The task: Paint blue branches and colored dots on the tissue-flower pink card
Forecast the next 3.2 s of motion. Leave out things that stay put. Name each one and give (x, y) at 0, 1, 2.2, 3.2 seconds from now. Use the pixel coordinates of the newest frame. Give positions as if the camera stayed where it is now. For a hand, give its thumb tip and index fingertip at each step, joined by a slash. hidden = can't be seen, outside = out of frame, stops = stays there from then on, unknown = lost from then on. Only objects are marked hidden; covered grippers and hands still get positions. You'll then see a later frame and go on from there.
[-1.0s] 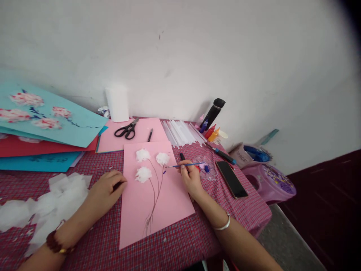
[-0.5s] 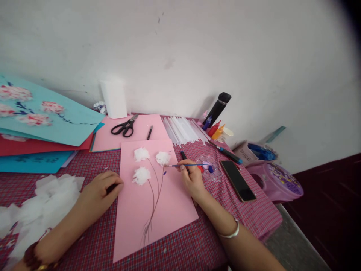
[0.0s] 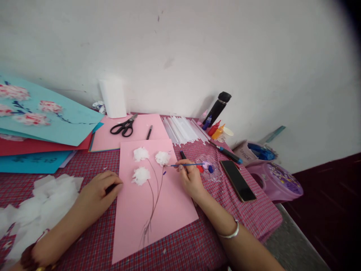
blue paintbrush: (186, 165) (185, 167) (184, 175) (180, 189)
right hand: (180, 166)/(176, 165) (179, 170)/(175, 170) (179, 177)/(174, 180) (173, 192)/(168, 199)

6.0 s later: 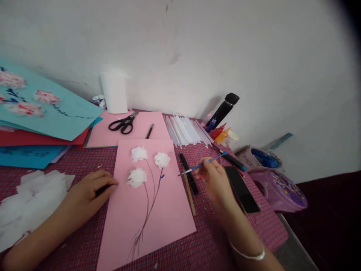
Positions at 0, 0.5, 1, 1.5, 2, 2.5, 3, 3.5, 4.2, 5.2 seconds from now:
blue paintbrush: (201, 166) (185, 170) (186, 172) (186, 172) (185, 175) (184, 179) (182, 184) (179, 189) (173, 200) (184, 183)
right hand: (205, 159)/(203, 164) (182, 169)/(179, 174) (180, 172)/(175, 176) (179, 173)/(175, 176) (179, 176)/(175, 180) (177, 180)/(173, 186) (175, 186)/(170, 191) (171, 192)/(166, 200) (164, 206)/(157, 213) (184, 183)/(178, 186)

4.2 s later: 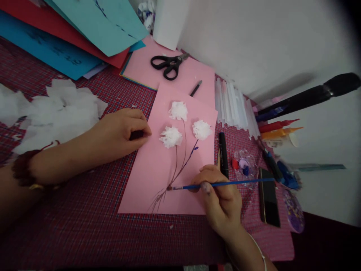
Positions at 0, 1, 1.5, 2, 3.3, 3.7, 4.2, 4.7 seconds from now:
blue paintbrush: (220, 184) (237, 170) (301, 183) (300, 188) (220, 119) stops
right hand: (203, 183)/(194, 188) (234, 169)/(228, 169) (302, 181)/(293, 180) (290, 182)/(282, 179) (211, 118)/(205, 119) (209, 118)/(204, 118) (208, 117)/(203, 119) (209, 118)/(205, 121)

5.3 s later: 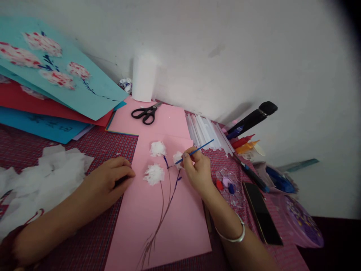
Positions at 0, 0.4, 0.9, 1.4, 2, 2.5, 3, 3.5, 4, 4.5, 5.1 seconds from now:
blue paintbrush: (191, 154) (191, 156) (198, 165) (198, 165) (198, 166) (199, 172) (200, 177) (201, 183) (199, 189) (215, 189) (214, 198)
left hand: (134, 177)/(135, 181) (134, 178)/(134, 181) (134, 177)/(134, 182) (134, 178)/(134, 181) (134, 177)/(134, 181) (133, 178)/(133, 181) (131, 183)/(135, 183) (127, 189)/(134, 185) (127, 188)/(134, 187) (126, 186)/(134, 185) (122, 188)/(134, 182)
right hand: (185, 155)/(184, 159) (186, 158)/(184, 163) (191, 164)/(188, 164) (189, 164)/(185, 164) (191, 166)/(187, 169) (192, 171)/(189, 174) (193, 178)/(190, 183) (193, 183)/(191, 189) (191, 190)/(189, 198) (209, 188)/(205, 188) (200, 196)/(195, 196)

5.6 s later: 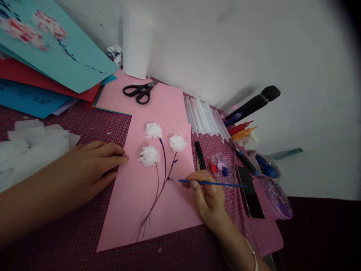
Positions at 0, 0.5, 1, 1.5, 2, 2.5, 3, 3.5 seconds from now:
blue paintbrush: (206, 183) (211, 179) (208, 185) (209, 184) (203, 197) (206, 196) (209, 192) (200, 214)
right hand: (192, 182)/(187, 184) (197, 178)/(191, 179) (194, 185)/(186, 184) (195, 183)/(188, 183) (190, 199)/(181, 199) (191, 197)/(182, 196) (194, 191)/(185, 190) (184, 214)/(173, 216)

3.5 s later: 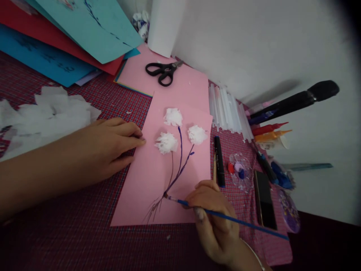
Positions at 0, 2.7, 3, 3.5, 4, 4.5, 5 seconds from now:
blue paintbrush: (222, 216) hidden (224, 158) (207, 147) (207, 146) (210, 149) (208, 157)
left hand: (136, 152)/(145, 149) (135, 156)/(137, 150) (126, 161)/(139, 148) (134, 156)/(138, 150) (137, 157)/(139, 149) (137, 155)/(139, 150) (133, 155)/(139, 146)

